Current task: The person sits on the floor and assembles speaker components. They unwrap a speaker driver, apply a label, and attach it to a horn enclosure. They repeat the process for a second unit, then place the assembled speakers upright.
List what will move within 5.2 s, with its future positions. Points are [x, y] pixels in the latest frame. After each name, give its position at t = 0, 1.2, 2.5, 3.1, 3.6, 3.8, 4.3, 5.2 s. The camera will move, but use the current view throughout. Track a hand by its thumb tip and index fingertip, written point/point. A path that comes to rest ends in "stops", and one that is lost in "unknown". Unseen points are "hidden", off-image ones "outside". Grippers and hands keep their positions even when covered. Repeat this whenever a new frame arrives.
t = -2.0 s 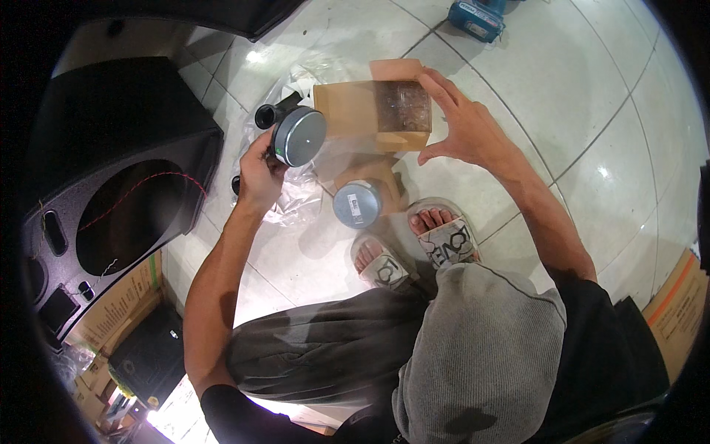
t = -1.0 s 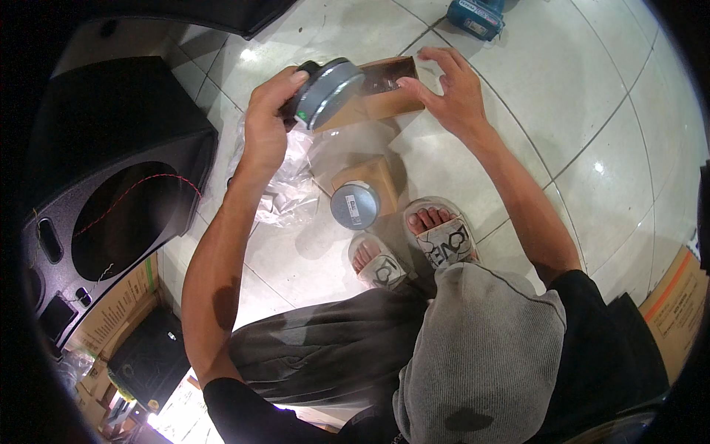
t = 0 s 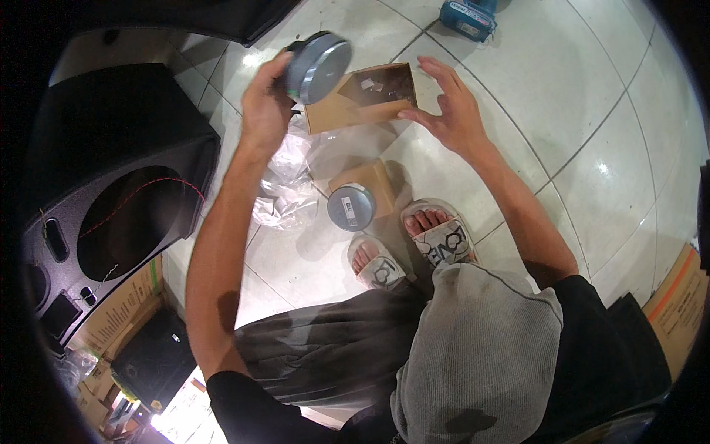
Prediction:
round grey metal speaker driver: [317, 68] [349, 101] [382, 95] stops
small brown cardboard box: [361, 99] [386, 94] [404, 76] stops
white QR code label: hidden [432, 106] [451, 104] [419, 124] [403, 133] [392, 139] [413, 141] [415, 145]
left hand: [279, 62]/[302, 57] [317, 88]/[339, 85] [385, 93]/[372, 69] [399, 124]/[411, 107] [378, 168]/[375, 163] [384, 174]/[385, 166] [377, 163]/[379, 156] [379, 169]/[382, 163]
right hand: [410, 103]/[416, 69] [408, 106]/[419, 93] [436, 87]/[429, 54] [432, 113]/[403, 94] [402, 145]/[402, 103] [399, 141]/[405, 92] [397, 152]/[399, 99] [391, 164]/[397, 104]

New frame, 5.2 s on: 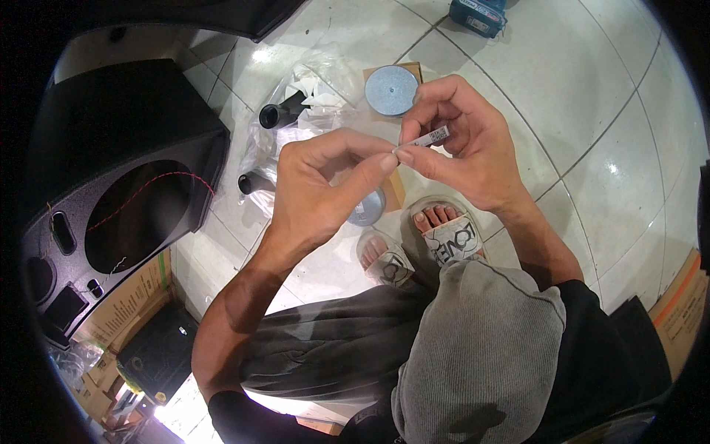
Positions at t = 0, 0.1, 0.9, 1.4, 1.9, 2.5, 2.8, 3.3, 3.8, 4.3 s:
right hand: [400, 159]/[407, 99] [400, 161]/[407, 103] [410, 165]/[412, 111] [411, 158]/[414, 110] [410, 154]/[416, 105] [417, 148]/[421, 96] [417, 151]/[421, 99] [416, 151]/[420, 97] [416, 153]/[420, 100] [415, 157]/[416, 103]

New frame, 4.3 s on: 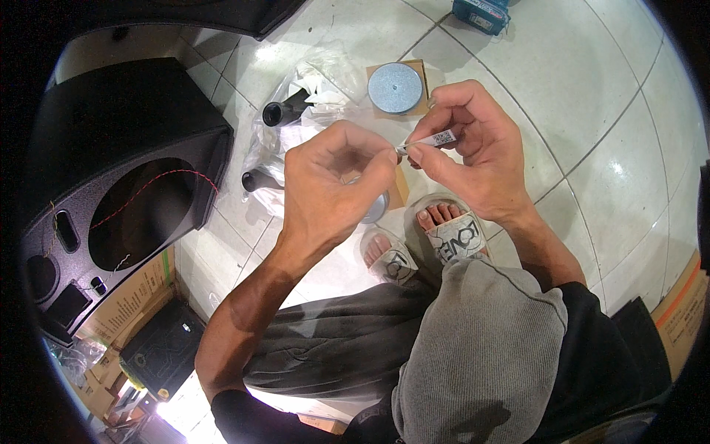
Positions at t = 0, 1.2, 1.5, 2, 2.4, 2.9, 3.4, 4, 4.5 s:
white QR code label: [432, 141] [385, 177] [417, 127] [396, 91] [395, 89] [395, 87] [396, 92] [397, 92] [394, 86]
left hand: [387, 159]/[385, 154] [367, 165]/[381, 170] [333, 131]/[335, 132] [368, 133]/[372, 100] [380, 143]/[393, 98] [383, 145]/[395, 99] [383, 154]/[397, 110] [381, 151]/[397, 107] [380, 153]/[400, 113]
right hand: [418, 155]/[419, 101] [406, 186]/[405, 162] [415, 112]/[420, 86] [387, 73]/[395, 56] [392, 72]/[397, 56] [392, 75]/[398, 56] [394, 91]/[400, 60] [384, 72]/[390, 66] [390, 83]/[391, 63]

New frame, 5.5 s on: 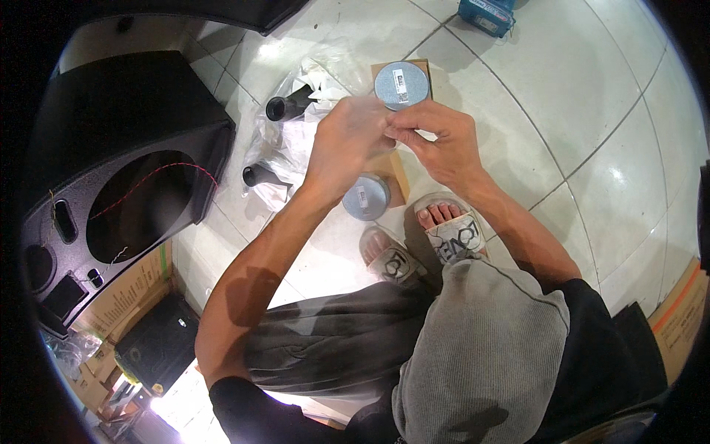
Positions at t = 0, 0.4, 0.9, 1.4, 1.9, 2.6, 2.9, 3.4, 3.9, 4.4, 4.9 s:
black plastic speaker horn: [290, 104] [290, 104] [290, 104] [290, 104] [271, 78] [299, 65] [299, 69] [275, 124] [280, 170] [298, 173] [311, 186]
clear plastic bag: [321, 68] [321, 68] [321, 68] [297, 118] [264, 117] [295, 105] [295, 106] [266, 127] [254, 123] [274, 91] [204, 136]
white wrapping sheet: [319, 89] [319, 89] [319, 89] [319, 89] [260, 136] [299, 125] [299, 130] [266, 167] [273, 177] [301, 178] [278, 132]
left hand: [380, 117]/[379, 103] [254, 156]/[252, 147] [296, 127]/[273, 126] [293, 120]/[286, 122] [289, 126]/[280, 123] [271, 94]/[272, 98] [263, 82]/[262, 84] [259, 78]/[286, 77] [249, 67]/[264, 72] [268, 100]/[246, 110] [280, 118]/[276, 111]
right hand: [393, 133]/[391, 122] [374, 137]/[372, 132] [342, 83]/[336, 81] [332, 78]/[317, 62] [280, 94]/[281, 62] [294, 69]/[297, 37] [295, 67]/[302, 36] [293, 124]/[281, 89] [312, 171]/[296, 145] [348, 182]/[318, 145] [373, 221]/[344, 203]

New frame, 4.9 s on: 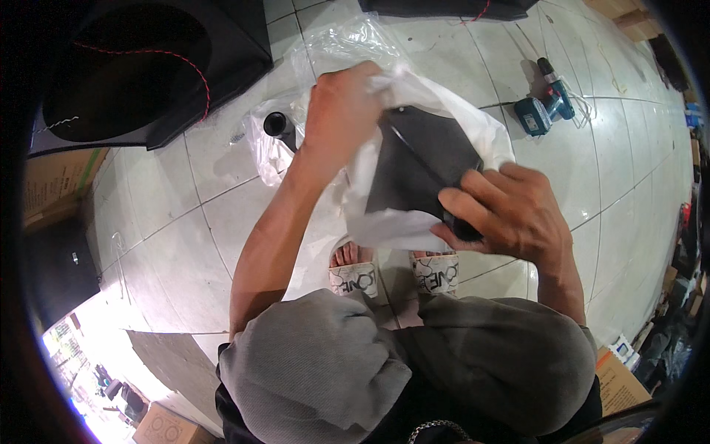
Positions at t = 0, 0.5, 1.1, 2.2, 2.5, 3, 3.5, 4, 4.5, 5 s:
round grey metal speaker driver: hidden hidden hidden [494, 128] [515, 137] [499, 160] [509, 159] [506, 185] [498, 201] [480, 178]
black plastic speaker horn: [422, 166] [588, 151] [532, 82] [376, 74] [393, 80] [400, 96] [426, 101] [411, 106] [411, 140] [448, 127]
white wrapping sheet: [427, 102] [488, 82] [377, 99] [401, 142] [412, 163] stops
left hand: [392, 89]/[380, 81] [363, 82]/[371, 67] [311, 21]/[292, 18] [383, 112]/[356, 101] [397, 119]/[379, 101] [391, 126]/[382, 111] [411, 160]/[407, 140] [393, 144]/[391, 120] [393, 140]/[391, 117] [402, 106]/[399, 54]
right hand: [445, 225]/[455, 197] [569, 133]/[590, 122] [566, 141]/[605, 141] [472, 154]/[495, 100] [490, 178]/[522, 97] [467, 191]/[518, 125] [503, 177]/[514, 119] [464, 208]/[533, 165] [469, 222]/[514, 193] [513, 152]/[479, 148]

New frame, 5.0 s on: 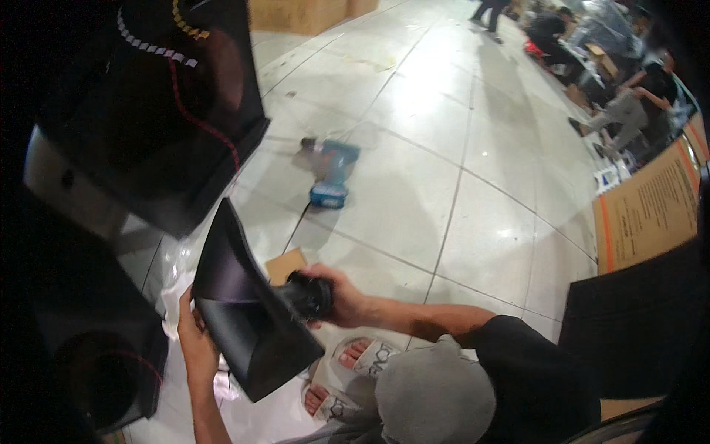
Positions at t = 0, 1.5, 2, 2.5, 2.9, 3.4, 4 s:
round grey metal speaker driver: [314, 296] [338, 163] [326, 175] [312, 195] [287, 242] [295, 289] hidden
black plastic speaker horn: [250, 305] [213, 182] [206, 210] [178, 258] [217, 293] [260, 362] [302, 413]
left hand: [224, 315]/[198, 284] [165, 232]/[200, 212] [108, 283]/[164, 247] [163, 320]/[195, 315] [112, 202]/[154, 232] [165, 244]/[170, 283] [396, 367]/[307, 359]
right hand: [303, 268]/[286, 288] [333, 148]/[318, 126] [316, 156]/[304, 136] [294, 205]/[289, 155] [293, 208]/[260, 210] [266, 253]/[242, 278] [258, 283]/[234, 300]

